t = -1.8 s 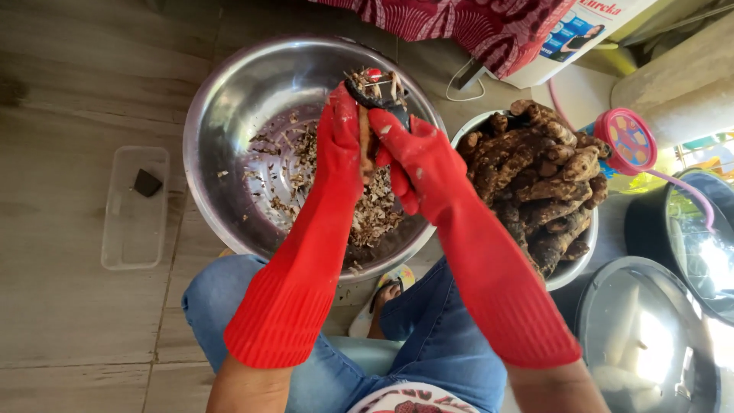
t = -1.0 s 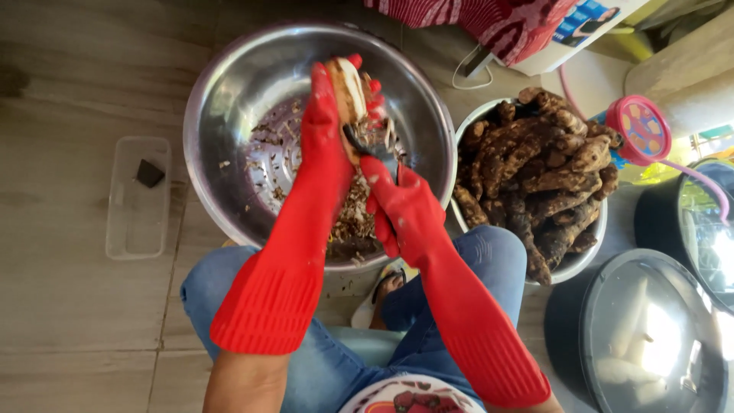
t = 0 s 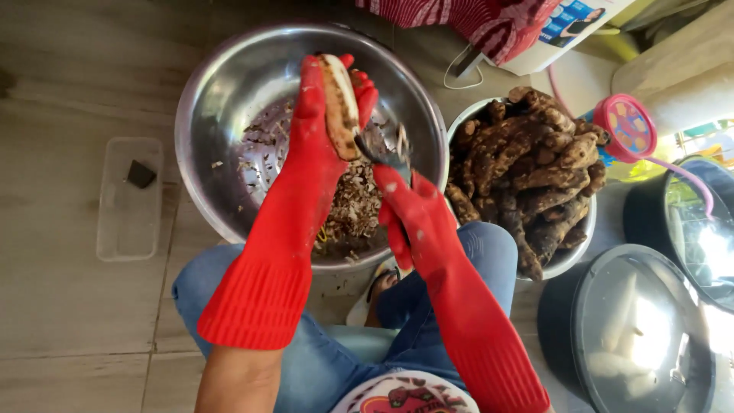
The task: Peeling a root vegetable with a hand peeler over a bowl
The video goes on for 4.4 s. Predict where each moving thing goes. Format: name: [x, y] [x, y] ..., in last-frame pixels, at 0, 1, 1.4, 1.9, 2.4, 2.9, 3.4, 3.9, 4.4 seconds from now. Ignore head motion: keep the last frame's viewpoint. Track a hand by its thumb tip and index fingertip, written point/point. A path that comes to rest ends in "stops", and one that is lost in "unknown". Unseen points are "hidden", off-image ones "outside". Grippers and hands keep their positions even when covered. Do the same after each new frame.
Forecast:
peeled root vegetable: [339, 107] [365, 126] [362, 129] [352, 120] [333, 101] [344, 106] [334, 109] [332, 106] [344, 124]
black Y-shaped peeler: [392, 161] [388, 121] [377, 105] [376, 151] [392, 181] [375, 149] [384, 153] [376, 176] [379, 117]
left hand: [307, 67]/[348, 59] [334, 74]/[365, 68] [332, 85]/[363, 83] [318, 77]/[356, 81] [294, 61]/[334, 51] [314, 64]/[362, 53] [299, 69]/[351, 57] [353, 85]/[353, 98] [314, 81]/[370, 72]
right hand: [390, 172]/[387, 204] [401, 120]/[398, 165] [378, 107]/[382, 160] [375, 158]/[374, 203] [391, 191]/[394, 233] [362, 159]/[370, 205] [380, 166]/[385, 208] [378, 185]/[384, 229] [367, 125]/[377, 172]

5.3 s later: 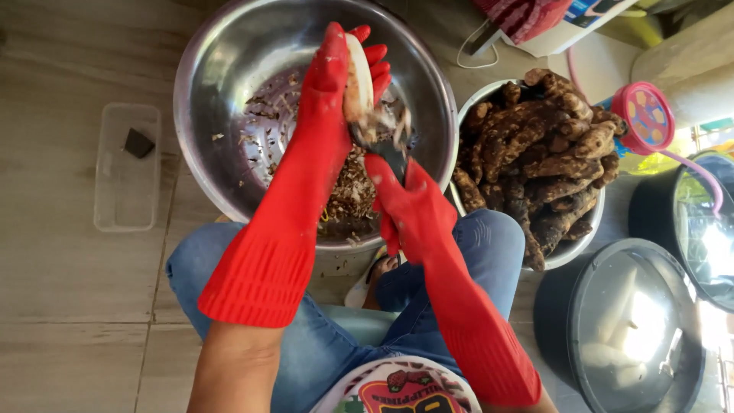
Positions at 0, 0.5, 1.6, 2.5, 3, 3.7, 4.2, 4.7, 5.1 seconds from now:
peeled root vegetable: [358, 83] [351, 101] [314, 90] [310, 92] [329, 99] [320, 98] [362, 76] [329, 83] [337, 83]
black Y-shaped peeler: [388, 150] [411, 190] [427, 177] [399, 150] [379, 143] [452, 101] [408, 79] [406, 80] [363, 109]
left hand: [333, 31]/[366, 31] [322, 59]/[340, 62] [291, 41]/[311, 48] [287, 32]/[325, 33] [310, 47]/[346, 48] [302, 40]/[342, 36] [329, 31]/[346, 8] [299, 32]/[331, 16] [312, 35]/[345, 7]
right hand: [374, 163]/[384, 201] [401, 197]/[405, 224] [419, 190]/[421, 196] [396, 165]/[382, 151] [375, 172]/[361, 153] [446, 123]/[443, 121] [405, 83]/[382, 89] [417, 97]/[412, 138] [363, 124]/[353, 139]

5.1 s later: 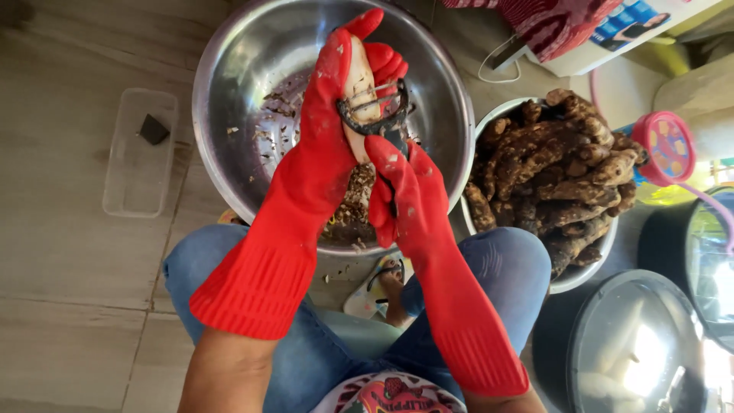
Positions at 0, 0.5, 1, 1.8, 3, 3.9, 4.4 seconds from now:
peeled root vegetable: [360, 99] [350, 93] [330, 81] [338, 89] [364, 108] [358, 112] [358, 100]
black Y-shaped peeler: [385, 128] [398, 146] [406, 184] [401, 178] [453, 153] [395, 150] [394, 156]
left hand: [339, 49]/[375, 20] [322, 41]/[362, 7] [288, 36]/outside [297, 33]/outside [334, 52]/[378, 47] [345, 54]/[369, 53] [329, 51]/[356, 44]
right hand: [384, 145]/[372, 157] [405, 163]/[404, 197] [410, 195]/[410, 235] [413, 187]/[411, 232] [412, 164]/[422, 151] [396, 160]/[401, 200] [397, 173]/[396, 205]

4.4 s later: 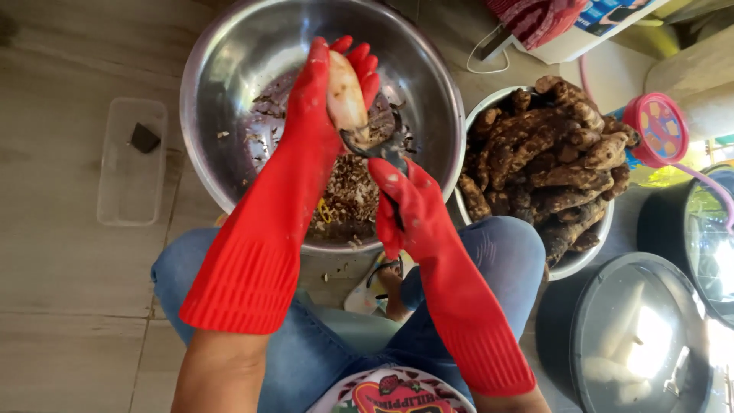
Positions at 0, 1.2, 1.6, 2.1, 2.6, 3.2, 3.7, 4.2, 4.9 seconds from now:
peeled root vegetable: [346, 98] [349, 101] [343, 90] [358, 105] [353, 108] [365, 104] [356, 104] [371, 116] [387, 112]
black Y-shaped peeler: [383, 151] [387, 141] [400, 185] [387, 99] [378, 108] [393, 106] [399, 138] [399, 93] [421, 109]
left hand: [315, 49]/[342, 42] [325, 48]/[337, 45] [306, 34]/[331, 25] [330, 53]/[363, 52] [318, 58]/[364, 49] [334, 53]/[378, 45] [326, 46]/[376, 46] [344, 68]/[371, 62] [355, 48]/[399, 78]
right hand: [386, 168]/[387, 201] [381, 157]/[387, 182] [400, 195]/[401, 228] [387, 109]/[387, 160] [378, 118]/[378, 164] [393, 116]/[393, 162] [409, 150]/[405, 195] [403, 99]/[396, 149] [427, 121]/[410, 173]

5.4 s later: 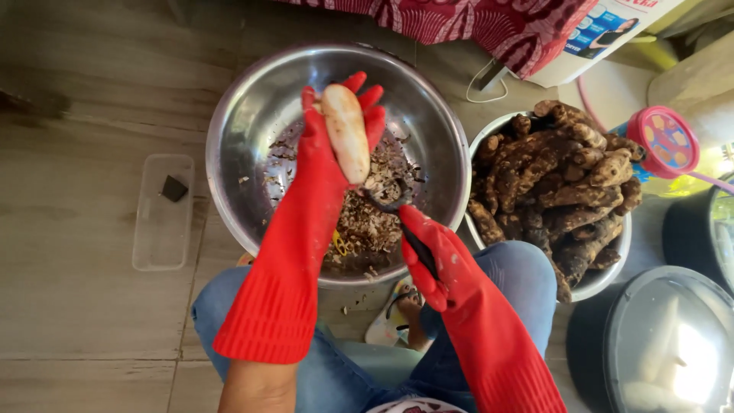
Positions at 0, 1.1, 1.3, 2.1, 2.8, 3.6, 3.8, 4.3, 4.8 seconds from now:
peeled root vegetable: [346, 134] [375, 147] [354, 152] [383, 190] [379, 223] [351, 180] [321, 164] [291, 168] [314, 208]
black Y-shaped peeler: [399, 212] [427, 178] [425, 176] [426, 195] [413, 196] [374, 170] [344, 174] [323, 151] [336, 187]
yellow-handled peeling knife: [338, 242] [338, 242] [338, 242] [338, 242] [338, 242] [338, 242] [338, 242] [328, 232] [322, 226]
left hand: [301, 99]/[342, 72] [349, 121]/[369, 96] [324, 120]/[358, 98] [386, 209]/[397, 167] [375, 225]/[392, 196] [367, 161]/[376, 156] [337, 144]/[334, 134] [322, 169]/[307, 149] [319, 190]/[318, 181]
right hand: [423, 214]/[409, 251] [395, 172]/[401, 163] [396, 175]/[382, 166] [444, 196]/[438, 233] [439, 203]/[434, 212] [388, 147]/[365, 175] [374, 147]/[351, 184] [328, 235]/[335, 240] [331, 242]/[331, 244]

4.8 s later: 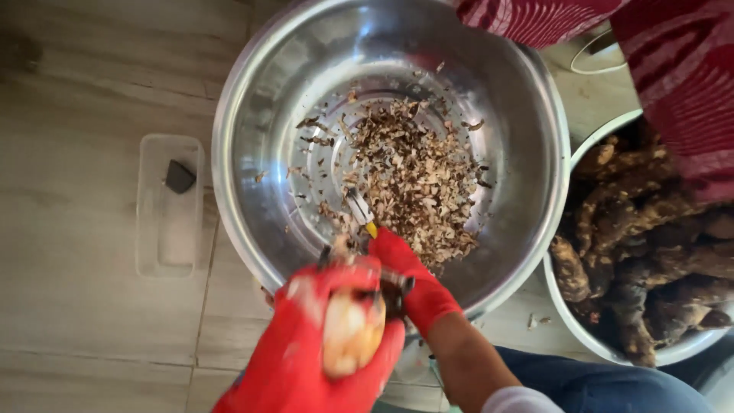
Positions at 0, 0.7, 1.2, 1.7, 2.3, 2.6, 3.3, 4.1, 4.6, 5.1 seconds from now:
peeled root vegetable: [351, 333] [408, 272] [422, 278] [411, 258] [413, 258] [408, 267] [438, 276] [429, 310] [402, 230] [424, 274]
black Y-shaped peeler: [388, 289] hidden hidden hidden hidden hidden hidden [471, 320] [439, 242] [456, 273]
yellow-handled peeling knife: [365, 218] [479, 240] [496, 237] [453, 256] [452, 264] [423, 240] [489, 206] [608, 241] [514, 282] [456, 274]
left hand: [361, 296]/[359, 275] [445, 298]/[422, 245] [462, 306]/[429, 243] [450, 289]/[418, 233] [443, 289]/[418, 231] [424, 294]/[422, 245] [476, 289]/[447, 238] [484, 291]/[462, 252] [384, 172]/[421, 185] [420, 221]/[449, 224]
right hand: [374, 237]/[373, 236] [489, 322]/[488, 326] [490, 297]/[520, 288] [495, 302]/[519, 311] [503, 346]/[511, 321] [466, 290]/[483, 267] [499, 240]/[484, 233] [589, 297]/[543, 266] [554, 336]/[529, 309] [503, 362]/[523, 347]

